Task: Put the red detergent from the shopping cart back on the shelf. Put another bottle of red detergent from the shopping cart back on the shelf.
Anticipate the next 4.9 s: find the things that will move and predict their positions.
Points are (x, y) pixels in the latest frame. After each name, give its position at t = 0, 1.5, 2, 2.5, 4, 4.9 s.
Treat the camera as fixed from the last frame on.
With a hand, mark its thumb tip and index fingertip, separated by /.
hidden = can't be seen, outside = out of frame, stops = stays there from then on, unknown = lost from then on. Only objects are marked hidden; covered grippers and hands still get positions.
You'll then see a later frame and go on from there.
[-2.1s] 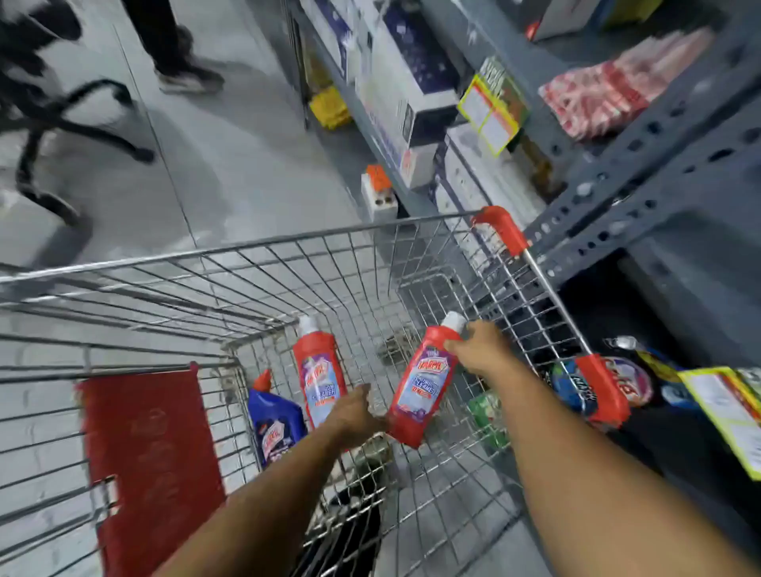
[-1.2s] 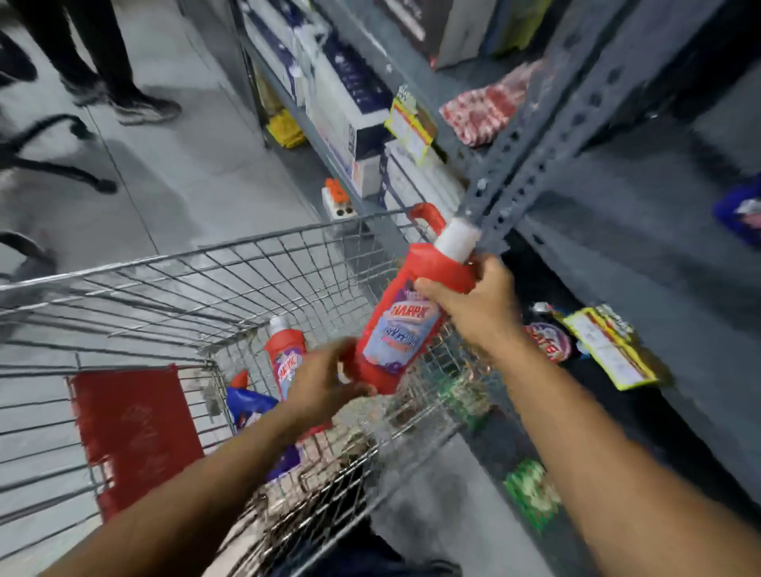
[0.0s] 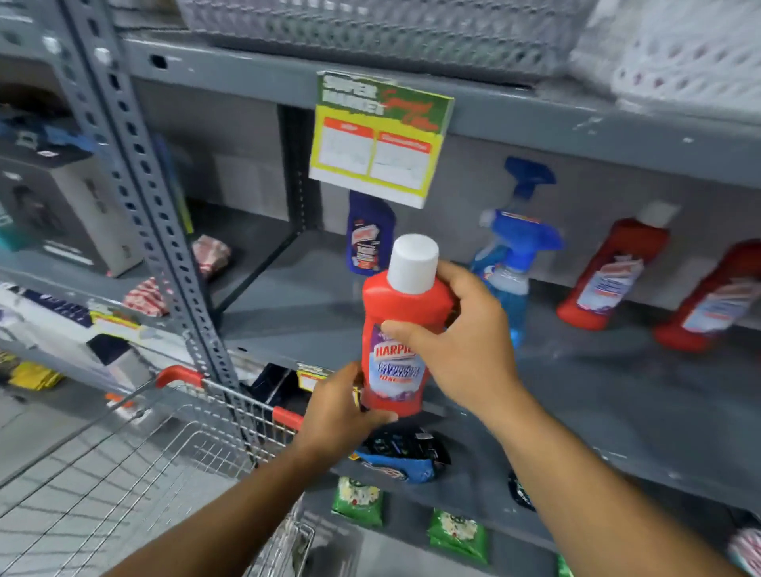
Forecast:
red Harpic bottle with white cap: (402, 335) outside stops
red Harpic bottle with white cap: outside outside outside outside (683, 371) hidden
left hand: (395, 420)/(381, 376) (637, 474)/(609, 431) outside outside (627, 458)/(606, 415) (316, 470)/(299, 449)
right hand: (385, 327)/(416, 259) outside (131, 543)/(124, 514) outside (709, 361)/(730, 307) (482, 402)/(476, 364)

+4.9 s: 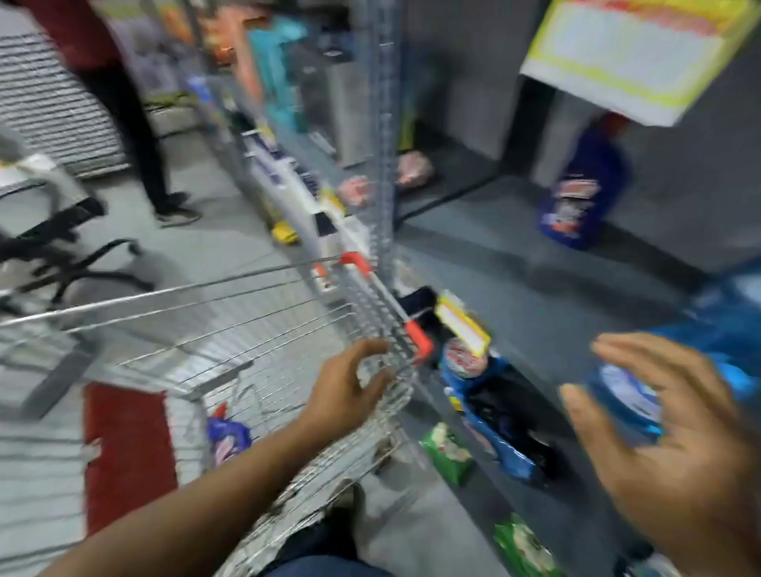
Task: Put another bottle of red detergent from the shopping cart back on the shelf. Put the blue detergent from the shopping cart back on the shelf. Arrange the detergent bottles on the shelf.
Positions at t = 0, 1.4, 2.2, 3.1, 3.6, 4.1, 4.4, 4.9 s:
dark blue Harpic bottle with orange cap: (227, 438) (214, 404) (486, 270) (515, 263) (479, 239) stops
blue Colin spray bottle: (678, 375) (678, 375) (678, 375) (678, 375) (678, 375) (678, 375) (678, 375) (667, 336)
left hand: (392, 373)/(387, 350) (222, 455)/(216, 442) (476, 326)/(468, 293) (484, 306)/(495, 275) (453, 285)/(466, 254) (454, 282)/(467, 252) (453, 320)/(443, 264) (576, 369)/(604, 345)
right hand: (576, 378)/(594, 339) (208, 390)/(216, 379) (482, 259)/(508, 216) (516, 250)/(549, 216) (481, 228)/(513, 194) (481, 226)/(515, 195) (532, 324)/(544, 314) (610, 397)/(634, 395)

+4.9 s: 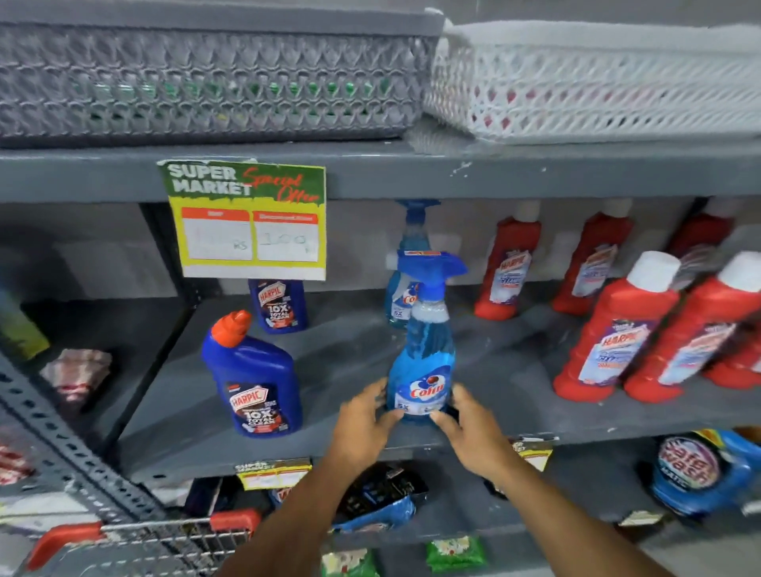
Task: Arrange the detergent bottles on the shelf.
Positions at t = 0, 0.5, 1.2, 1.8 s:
red Harpic bottle with white cap: (696, 337) (696, 337) (696, 337) (671, 338)
red Harpic bottle with white cap: (616, 334) (616, 334) (547, 344) (537, 346)
left hand: (400, 413)/(400, 382) (477, 455)/(474, 426) (540, 393)/(537, 361) (667, 388)/(657, 354)
right hand: (430, 412)/(437, 397) (583, 403)/(607, 380) (553, 401)/(558, 365) (676, 391)/(677, 356)

